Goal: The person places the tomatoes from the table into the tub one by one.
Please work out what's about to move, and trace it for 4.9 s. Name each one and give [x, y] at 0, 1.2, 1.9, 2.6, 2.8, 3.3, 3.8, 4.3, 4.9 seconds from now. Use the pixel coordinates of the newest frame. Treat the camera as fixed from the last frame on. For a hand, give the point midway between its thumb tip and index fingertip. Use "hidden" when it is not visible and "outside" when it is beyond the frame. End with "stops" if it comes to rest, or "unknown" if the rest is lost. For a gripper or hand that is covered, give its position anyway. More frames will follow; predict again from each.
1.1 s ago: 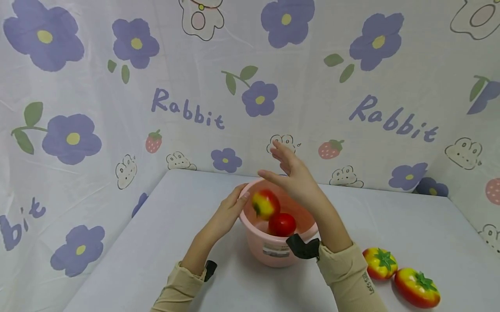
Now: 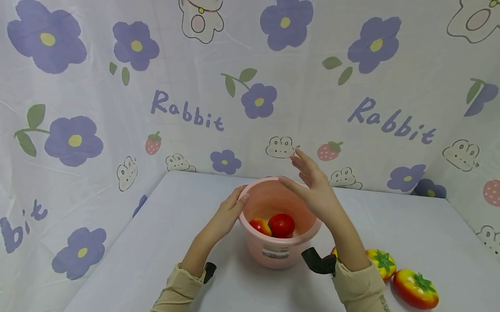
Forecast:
right hand: [288, 163] [314, 171] [330, 179] [336, 191] [334, 195] [337, 206] [348, 213] [333, 214] [321, 227]

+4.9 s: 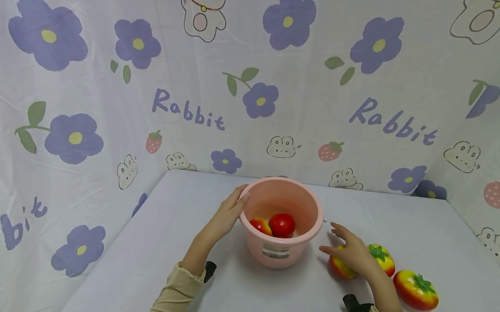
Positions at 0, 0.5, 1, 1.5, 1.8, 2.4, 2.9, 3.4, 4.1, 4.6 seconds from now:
red and yellow tomato: [344, 263] [344, 263] [342, 258] [341, 253] [342, 250] [349, 237] [349, 219] [332, 201] [309, 192] [297, 196]
right hand: [322, 227] [323, 229] [326, 223] [329, 216] [332, 213] [339, 200] [341, 183] [325, 168] [300, 160] [289, 163]

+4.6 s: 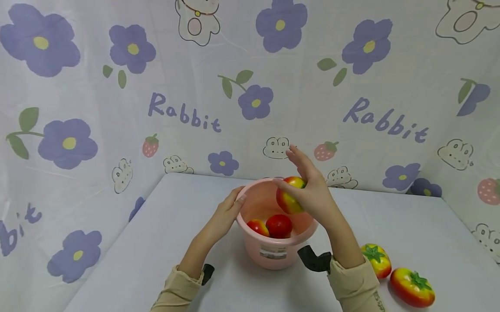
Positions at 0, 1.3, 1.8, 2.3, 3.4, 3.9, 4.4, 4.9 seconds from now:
red and yellow tomato: [292, 195] [268, 209] stops
red and yellow tomato: [376, 261] [376, 261] [376, 261] [376, 261] [376, 261] [369, 255] [364, 251] [364, 239]

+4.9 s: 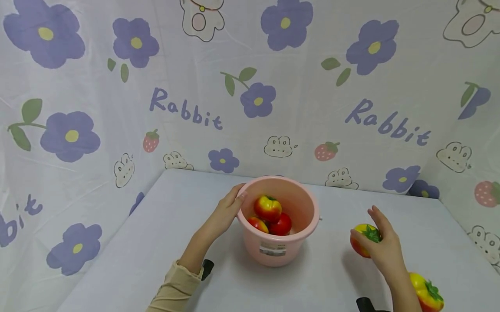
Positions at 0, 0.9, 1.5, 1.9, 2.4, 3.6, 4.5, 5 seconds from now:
red and yellow tomato: [366, 241] [361, 216] [350, 200] [337, 189] [317, 186] [292, 224] stops
right hand: [357, 212] [354, 189] [343, 175] [330, 166] [311, 163] [291, 172] [307, 181] [319, 190]

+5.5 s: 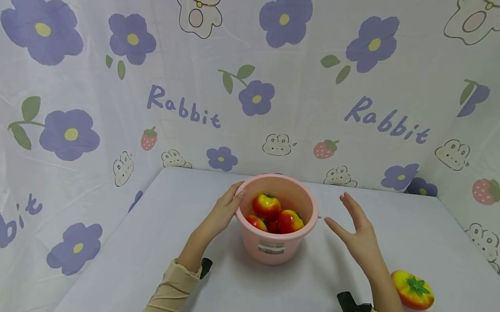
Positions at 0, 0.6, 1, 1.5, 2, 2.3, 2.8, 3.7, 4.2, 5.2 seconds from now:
red and yellow tomato: [412, 289] [412, 289] [412, 289] [412, 289] [412, 289] [407, 290] [406, 288] [403, 265] [393, 246] [359, 204]
right hand: [333, 200] [359, 215] [384, 228] [402, 240] [401, 247] [401, 249] [400, 247] [400, 225] [387, 210] [354, 172]

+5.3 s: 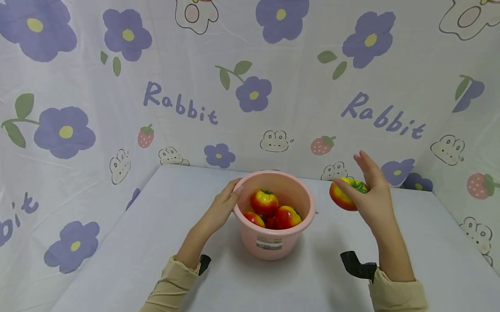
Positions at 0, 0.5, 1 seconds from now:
red and yellow tomato: [348, 193] [323, 182] [300, 180]
right hand: [345, 165] [319, 155] [295, 151]

